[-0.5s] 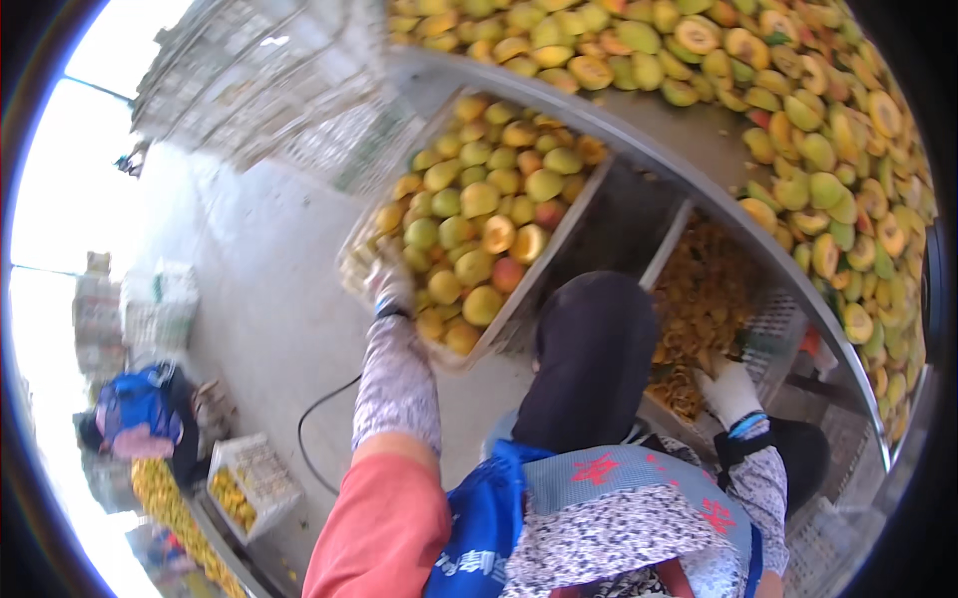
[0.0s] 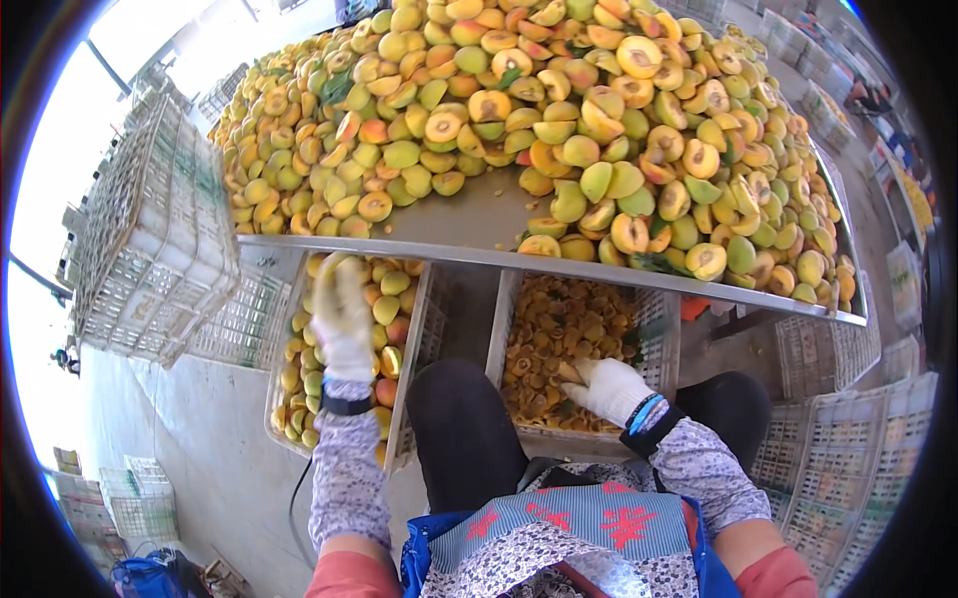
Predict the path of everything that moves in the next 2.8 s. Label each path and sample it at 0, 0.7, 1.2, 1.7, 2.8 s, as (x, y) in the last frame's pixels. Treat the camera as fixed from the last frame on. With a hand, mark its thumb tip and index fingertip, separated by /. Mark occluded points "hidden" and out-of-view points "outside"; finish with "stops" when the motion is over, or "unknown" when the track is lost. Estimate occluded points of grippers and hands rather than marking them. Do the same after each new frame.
wooden-handled pitting knife: (570, 372) (606, 289) (600, 297) (587, 317) (616, 326)
yellow-green peach half: hidden (600, 248) (597, 272) (599, 282) (620, 293)
left hand: (356, 275)/(342, 257) (582, 243)/(579, 222) (566, 238)/(605, 244) (573, 239)/(612, 265) (600, 243)/(628, 291)
right hand: (567, 389)/(579, 373) (600, 307)/(606, 305) (595, 315)/(589, 311) (578, 334)/(568, 340) (604, 343)/(600, 375)

